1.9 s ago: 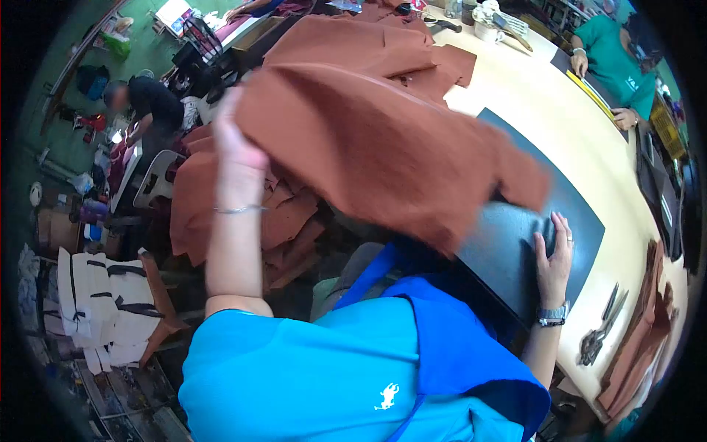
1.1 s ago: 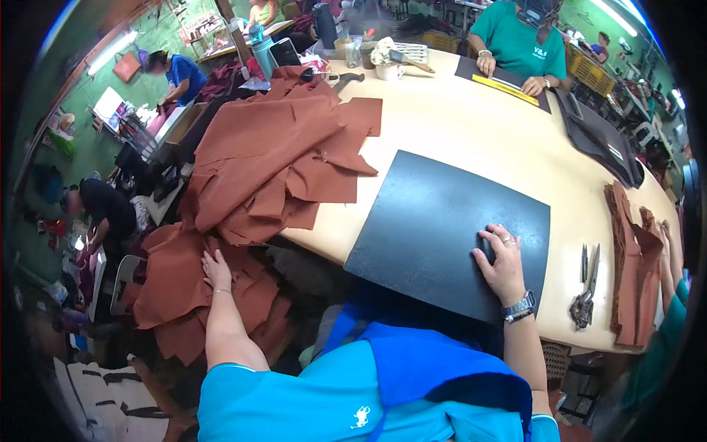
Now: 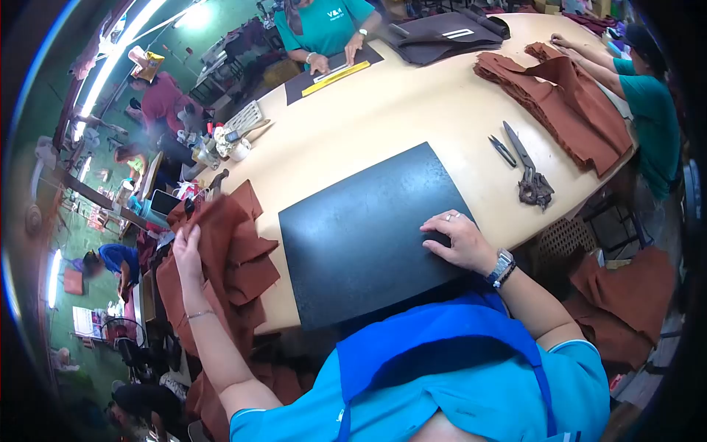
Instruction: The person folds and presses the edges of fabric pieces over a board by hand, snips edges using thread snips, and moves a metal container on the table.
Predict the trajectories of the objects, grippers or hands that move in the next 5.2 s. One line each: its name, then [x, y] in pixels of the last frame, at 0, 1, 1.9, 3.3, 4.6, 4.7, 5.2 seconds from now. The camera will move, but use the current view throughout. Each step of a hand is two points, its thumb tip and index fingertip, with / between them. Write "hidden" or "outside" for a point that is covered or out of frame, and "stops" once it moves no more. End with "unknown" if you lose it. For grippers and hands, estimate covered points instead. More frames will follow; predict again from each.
rust-brown fabric piece: [215, 243] [393, 202] [370, 249] [352, 178] [345, 175] [345, 173] [349, 171]
small black thread snips: [503, 151] [503, 151] [503, 151] [497, 147] [348, 232] stops
left hand: [193, 227]/[195, 222] [352, 297]/[361, 284] [240, 278]/[246, 283] [314, 256]/[314, 248] stops
right hand: [428, 244]/[427, 230] [511, 179]/[483, 175] [588, 190]/[573, 156] [506, 154]/[501, 144] [342, 221]/[337, 238] stops

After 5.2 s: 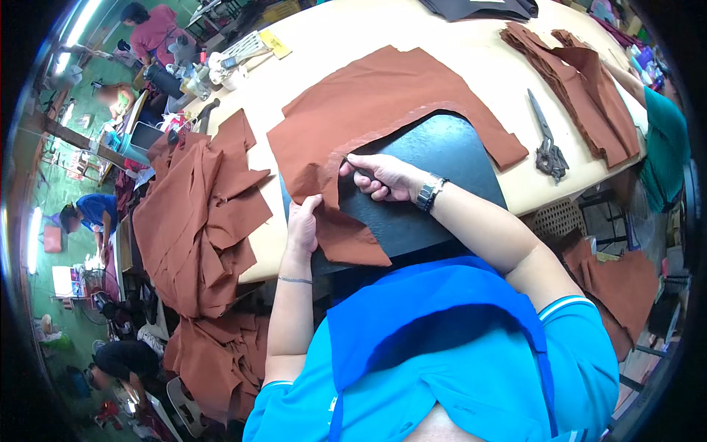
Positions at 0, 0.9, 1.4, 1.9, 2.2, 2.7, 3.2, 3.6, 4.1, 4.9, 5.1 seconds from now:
rust-brown fabric piece: [370, 102] [366, 108] [363, 102] [360, 101] [357, 100] [358, 100] [365, 105] [334, 107] [328, 167] [350, 158] [348, 155]
small black thread snips: [360, 169] [453, 147] [443, 140] [442, 138] [440, 137] [434, 134] [513, 112] [524, 122] stops
left hand: [314, 193]/[315, 180] [359, 160]/[356, 144] [391, 131]/[388, 131] [388, 130]/[385, 129] [388, 130]/[386, 129] [389, 131]/[387, 132] [350, 148]/[358, 127] [359, 98]/[331, 94] [358, 234]/[315, 202] [445, 183]/[429, 156] [420, 157]/[419, 151]
right hand: [352, 155]/[345, 174] [454, 134]/[438, 145] [441, 123]/[427, 136] [441, 122]/[426, 133] [439, 122]/[424, 133] [434, 120]/[420, 132] [510, 107]/[512, 108] [419, 185]/[427, 149] [475, 158]/[469, 146] [447, 159]/[439, 153] [446, 157]/[441, 153]

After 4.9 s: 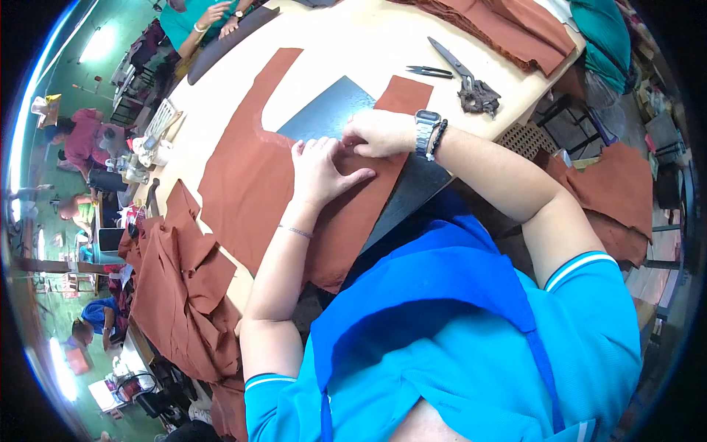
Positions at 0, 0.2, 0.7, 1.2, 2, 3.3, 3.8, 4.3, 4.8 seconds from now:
rust-brown fabric piece: [265, 193] [264, 191] [289, 216] [281, 218] [271, 211] [369, 201] [357, 218] [348, 228] [339, 234]
left hand: [368, 173]/[342, 154] [334, 160]/[332, 153] [313, 164]/[324, 160] [296, 157]/[304, 153] [272, 156]/[269, 143] [317, 195]/[317, 186] [316, 198]/[316, 189] [307, 229]/[307, 221] [294, 241]/[293, 237]
right hand: [361, 149]/[351, 146] [359, 147]/[353, 146] [362, 162]/[354, 155] [348, 170]/[339, 157] [367, 179]/[359, 164] [348, 158]/[331, 148] [336, 195]/[320, 161] [336, 233]/[314, 199] [330, 246]/[305, 217]

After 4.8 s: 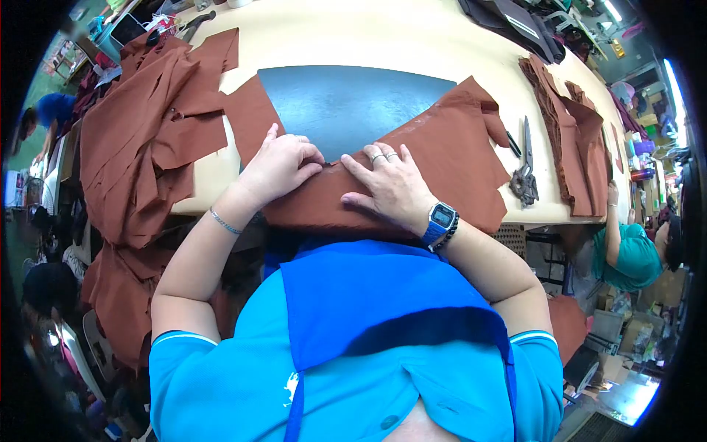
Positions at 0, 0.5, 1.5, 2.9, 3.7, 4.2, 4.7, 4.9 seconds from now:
rust-brown fabric piece: [359, 193] [356, 196] [335, 185] [124, 299] stops
rust-brown fabric piece: [127, 127] [127, 127] [127, 127] [127, 127] [127, 112] [116, 113] [349, 74] [355, 79]
left hand: [315, 167]/[317, 162] [297, 162]/[301, 165] [291, 212]/[260, 189] [114, 189]/[105, 187] [147, 109]/[147, 111] [166, 35]/[162, 41] [329, 132]/[328, 100] [315, 155]/[313, 136]
right hand: [348, 197]/[348, 155] [337, 204]/[332, 161] [344, 200]/[349, 147] [371, 139]/[374, 113] [373, 138]/[376, 119] [365, 141]/[371, 114] [384, 122]/[377, 112] [388, 106]/[385, 104]

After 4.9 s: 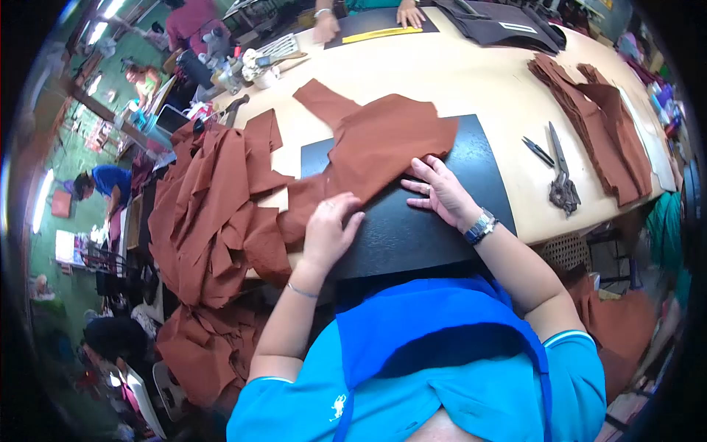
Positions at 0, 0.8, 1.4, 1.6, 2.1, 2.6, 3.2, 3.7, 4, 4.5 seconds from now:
rust-brown fabric piece: [381, 144] [417, 140] [409, 177] [418, 160] [410, 115] [417, 132] [400, 141] [398, 138] [395, 130] [393, 131]
small black thread snips: [538, 151] [538, 151] [538, 151] [538, 151] hidden hidden [412, 213] [403, 204] [398, 203] [406, 199]
left hand: [364, 216]/[359, 200] [349, 169]/[333, 148] [341, 219]/[320, 215] [332, 195]/[324, 192] [253, 164]/[244, 144] [355, 212]/[352, 190] [345, 212]/[330, 183] [345, 211]/[329, 183] [345, 211]/[330, 183] [341, 213]/[323, 185]
right hand: [415, 161]/[416, 156] [476, 110]/[481, 91] [488, 235]/[500, 211] [514, 186]/[511, 169] [507, 118]/[513, 101] [546, 150]/[541, 153] [404, 190]/[391, 209] [399, 189]/[387, 207] [394, 189]/[385, 205] [407, 191]/[396, 207]

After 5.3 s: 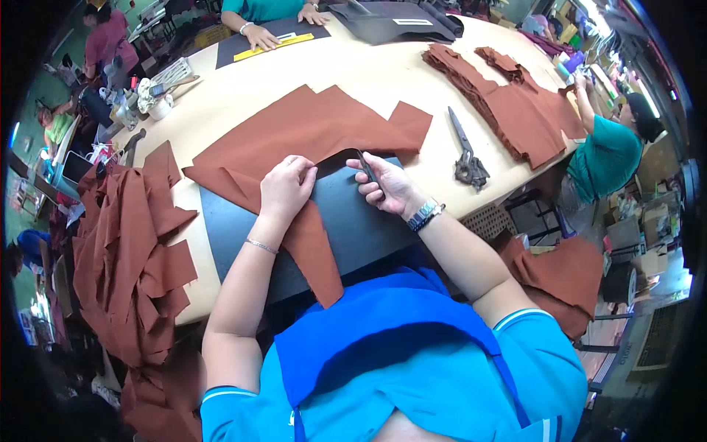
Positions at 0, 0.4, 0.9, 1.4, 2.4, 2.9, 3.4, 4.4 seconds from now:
small black thread snips: [366, 167] [355, 162] [354, 163] [352, 163] [393, 161] [416, 153] stops
left hand: [314, 168]/[310, 166] [308, 170]/[305, 167] [307, 170]/[303, 168] [307, 170]/[304, 168] [304, 185]/[299, 174] [271, 236]/[265, 218] stops
right hand: [366, 153]/[351, 164] [353, 147]/[337, 157] [353, 148]/[339, 158] [351, 148]/[337, 160] [412, 140]/[410, 135] [512, 272]/[527, 255] [512, 254]/[522, 242] [523, 268]/[527, 272]

